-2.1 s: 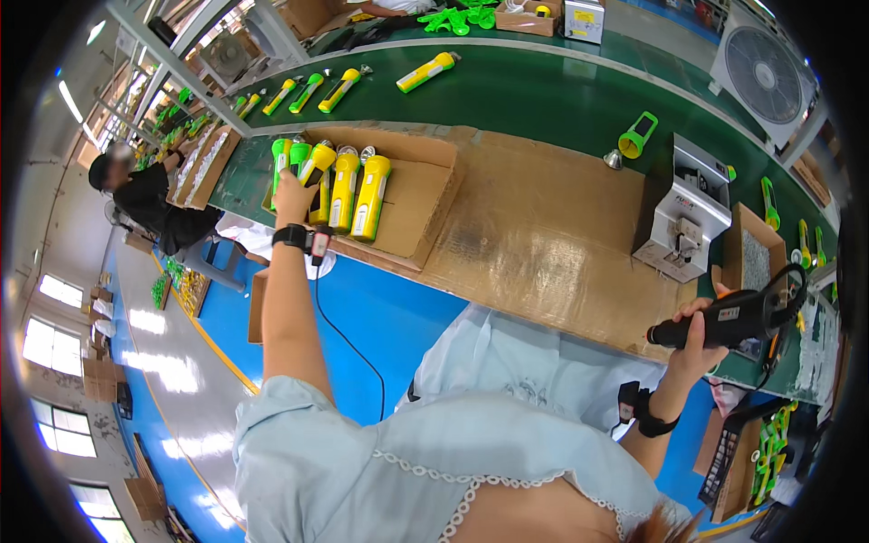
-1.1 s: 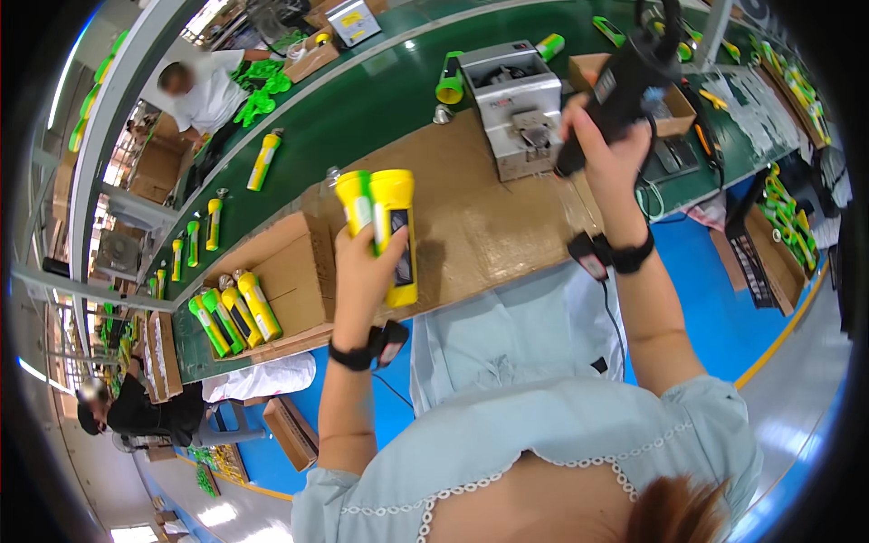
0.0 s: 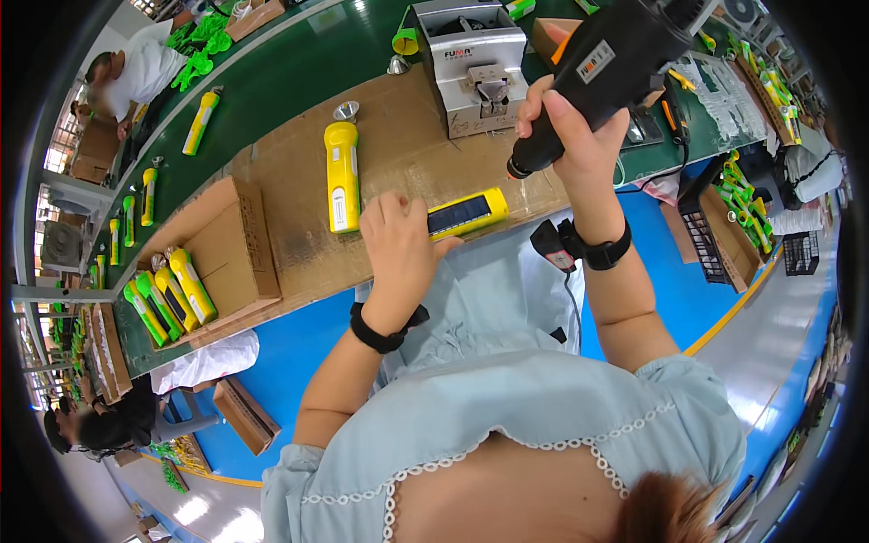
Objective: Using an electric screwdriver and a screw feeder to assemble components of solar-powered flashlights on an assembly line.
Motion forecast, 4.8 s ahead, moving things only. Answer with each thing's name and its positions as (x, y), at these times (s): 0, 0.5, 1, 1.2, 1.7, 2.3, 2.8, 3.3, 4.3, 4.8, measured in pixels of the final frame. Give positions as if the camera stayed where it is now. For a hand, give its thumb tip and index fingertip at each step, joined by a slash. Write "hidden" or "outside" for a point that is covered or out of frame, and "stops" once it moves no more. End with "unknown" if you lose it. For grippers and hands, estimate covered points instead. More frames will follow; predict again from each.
black electric screwdriver: (600, 75) (587, 94) (547, 94) (541, 92) (574, 5) (562, 20) (543, 66) (516, 75) outside (584, 48)
yellow solar flashlight: (445, 219) (442, 199) (443, 201) (443, 199) (441, 203) (447, 208) stops
left hand: (447, 244)/(425, 203) (454, 221)/(432, 187) (456, 223)/(433, 189) (455, 220)/(432, 186) (452, 225)/(436, 191) (456, 230)/(441, 195) (456, 229)/(442, 192) (457, 226)/(439, 191) (447, 222)/(429, 188) (441, 230)/(421, 198)
right hand: (541, 95)/(544, 36) (525, 114)/(533, 65) (500, 117)/(502, 83) (497, 115)/(497, 87) (529, 7)/outside (513, 33)/(511, 2) (492, 91)/(491, 58) (475, 100)/(476, 79) (488, 2)/outside (536, 32)/outside

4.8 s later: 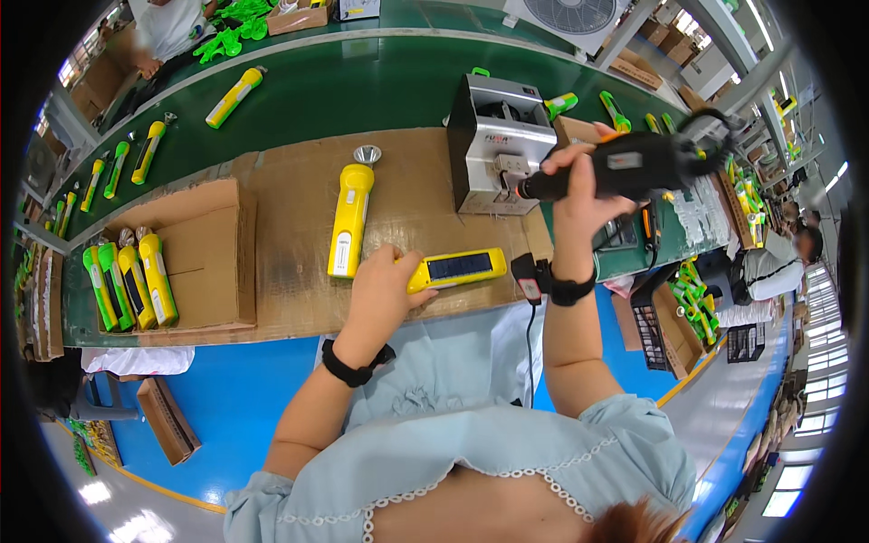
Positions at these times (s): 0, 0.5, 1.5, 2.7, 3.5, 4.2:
black electric screwdriver: (614, 170) (586, 106) (536, 224) (604, 111) (538, 170) (470, 158)
left hand: (429, 292)/(418, 258) (432, 288)/(421, 255) (438, 283)/(425, 252) (420, 290)/(419, 254) (408, 293)/(419, 249) (416, 287)/(418, 249)
right hand: (582, 146)/(602, 119) (555, 106)/(563, 82) (495, 234)/(503, 176) (572, 107)/(586, 84) (473, 188)/(480, 146) (424, 193)/(431, 162)

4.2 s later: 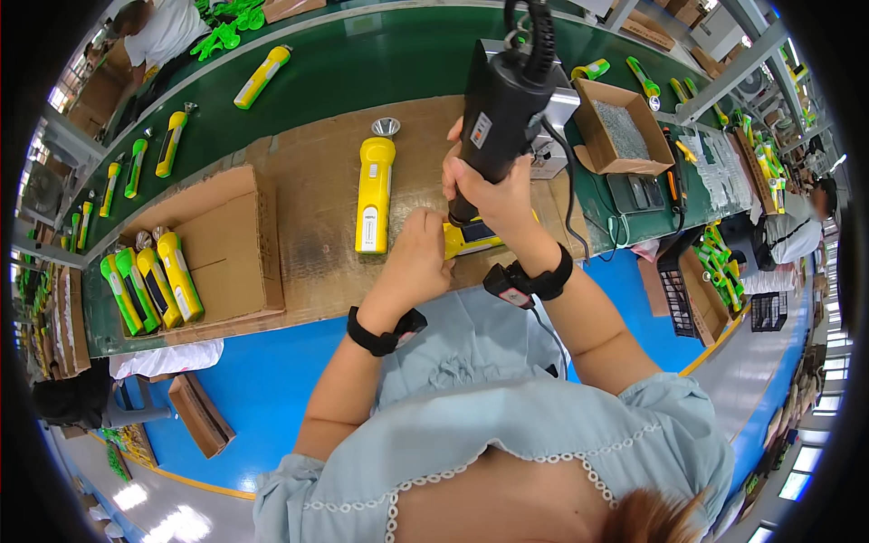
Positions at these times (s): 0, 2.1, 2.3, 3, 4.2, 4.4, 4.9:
black electric screwdriver: (497, 125) (604, 73) (629, 125) (613, 172) (592, 178) (652, 163) (622, 84)
yellow solar flashlight: (470, 236) (463, 64) stops
green and yellow solar flashlight: (373, 195) (442, 243) (450, 219) (450, 225) stops
left hand: (447, 260)/(447, 221) (446, 249)/(435, 225) (453, 204)/(437, 203) (446, 191)/(430, 201) stops
right hand: (452, 163)/(456, 131) (565, 74)/(574, 65) (587, 127)/(588, 95) (566, 178)/(576, 137) (548, 188)/(559, 146) (622, 151)/(632, 102) (587, 82)/(593, 57)

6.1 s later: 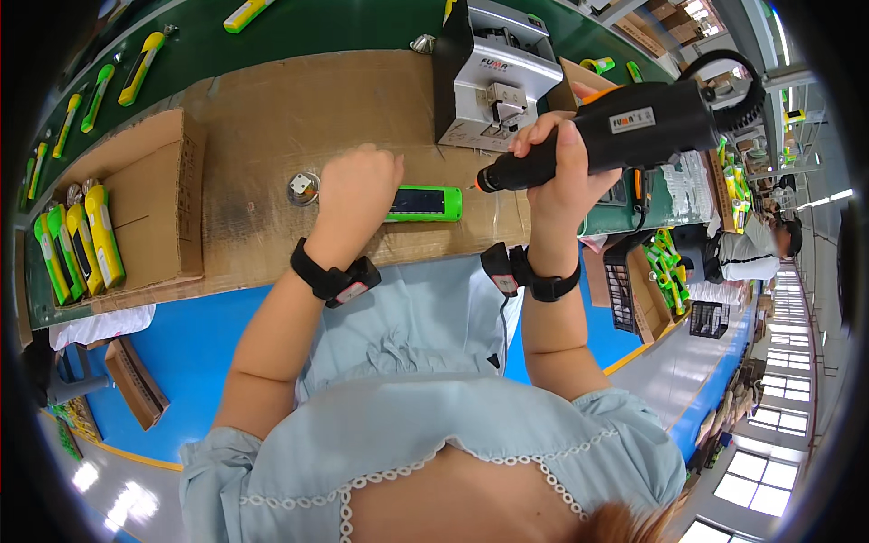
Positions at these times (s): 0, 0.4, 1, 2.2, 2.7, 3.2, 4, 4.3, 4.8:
black electric screwdriver: (611, 136) (561, 117) (621, 139) (549, 152) (506, 138) (667, 101) (571, 88) (524, 85) (528, 89)
green and yellow solar flashlight: (402, 204) (402, 204) (399, 203) (417, 203) (410, 203) (423, 201) (420, 204) (408, 207) (416, 208)
left hand: (398, 164)/(378, 175) (399, 162)/(379, 174) (397, 162)/(376, 173) (408, 223)/(400, 187) (406, 223)/(399, 184) (387, 222)/(389, 183) (367, 225)/(381, 180) (362, 228)/(379, 179) (372, 229)/(385, 182)
right hand: (561, 118)/(575, 84) (510, 119)/(521, 91) (573, 116)/(589, 79) (477, 159)/(497, 99) (425, 160)/(451, 117) (603, 75)/(628, 76) (506, 84)/(520, 74) (451, 98)/(465, 67) (460, 93)/(472, 54)

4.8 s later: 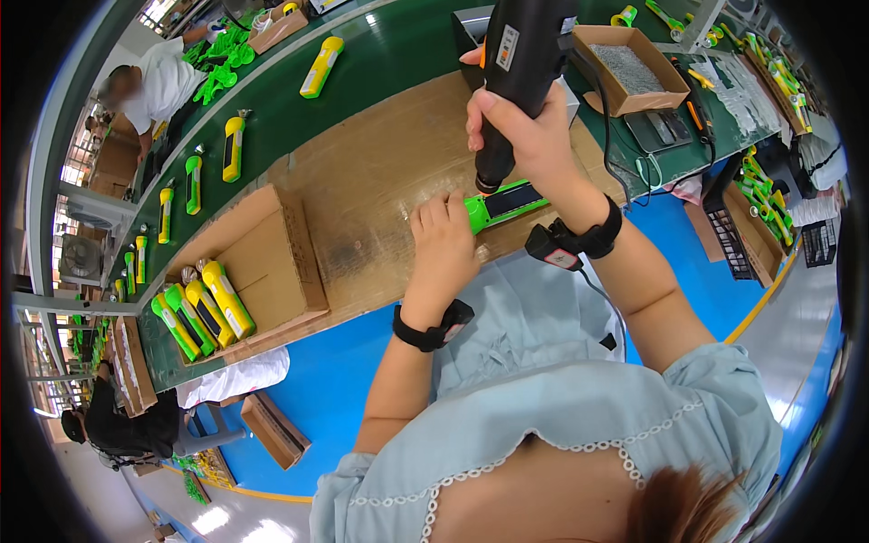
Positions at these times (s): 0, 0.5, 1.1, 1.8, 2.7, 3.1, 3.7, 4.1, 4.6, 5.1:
black electric screwdriver: (519, 71) (512, 89) (505, 88) (468, 91) (636, 126) (628, 140) (629, 170) (630, 161) (640, 147) (623, 143)
green and yellow solar flashlight: (497, 206) (498, 214) (495, 203) (501, 201) (506, 206) (479, 212) (446, 175) (430, 45) stops
green and yellow solar flashlight: (322, 67) (322, 67) (322, 67) (322, 67) (322, 67) (322, 67) (322, 67) (341, 53) (278, 114) (326, 91)
yellow solar flashlight: (232, 149) (232, 149) (232, 149) (232, 149) (232, 149) (232, 149) (232, 149) (232, 149) (241, 123) (283, 118)
left hand: (466, 236)/(462, 192) (466, 245)/(466, 200) (481, 229)/(464, 190) (474, 226)/(462, 190) (459, 241)/(456, 204) (428, 254)/(422, 218) (423, 232)/(399, 197) (378, 60)/(346, 59) (283, 124)/(255, 133) (339, 105)/(311, 116)
right hand: (469, 99)/(464, 65) (467, 112)/(459, 82) (454, 130)/(459, 100) (434, 138)/(441, 108) (585, 145)/(604, 121) (573, 159)/(603, 117) (577, 176)/(596, 135) (583, 175)/(605, 135) (599, 155)/(618, 120) (592, 149)/(607, 110)

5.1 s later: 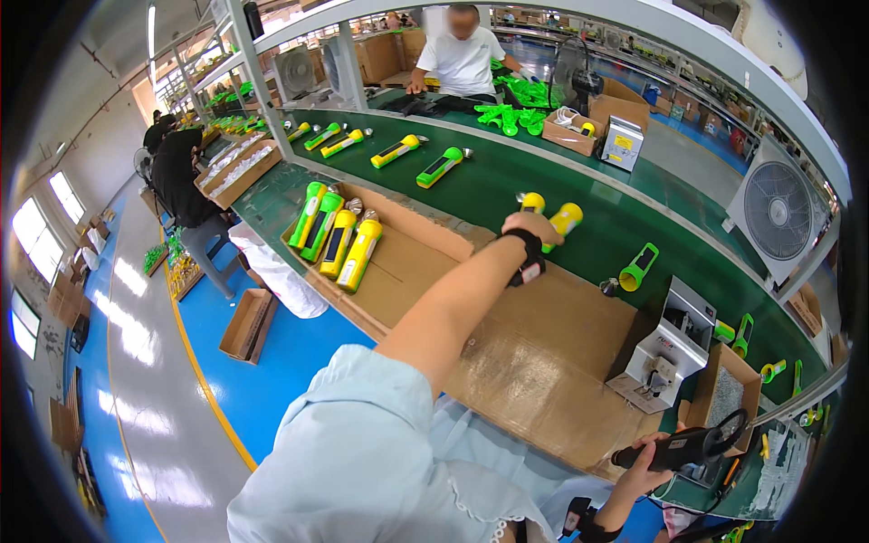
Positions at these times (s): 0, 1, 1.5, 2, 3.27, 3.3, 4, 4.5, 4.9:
black electric screwdriver: (668, 452) (740, 403) (733, 352) (689, 438) (663, 422) (656, 417) (734, 416) (722, 349) (693, 411)
green and yellow solar flashlight: (558, 227) (544, 394) (525, 404) (538, 396) (538, 406) (538, 406) (529, 405) stops
yellow solar flashlight: (525, 221) (494, 287) stops
left hand: (554, 243)/(532, 226) (530, 415)/(550, 401) (511, 415)/(536, 404) (556, 418)/(568, 388) (556, 428)/(573, 396) (557, 428)/(573, 396) (558, 427)/(570, 403) (567, 438)/(580, 416) (567, 442)/(582, 418)
right hand: (648, 439)/(682, 423) (720, 384)/(745, 367) (713, 341)/(727, 322) (659, 425)/(700, 384) (625, 409)/(660, 382) (622, 407)/(657, 381) (714, 400)/(749, 360) (706, 330)/(725, 317) (651, 394)/(676, 382)

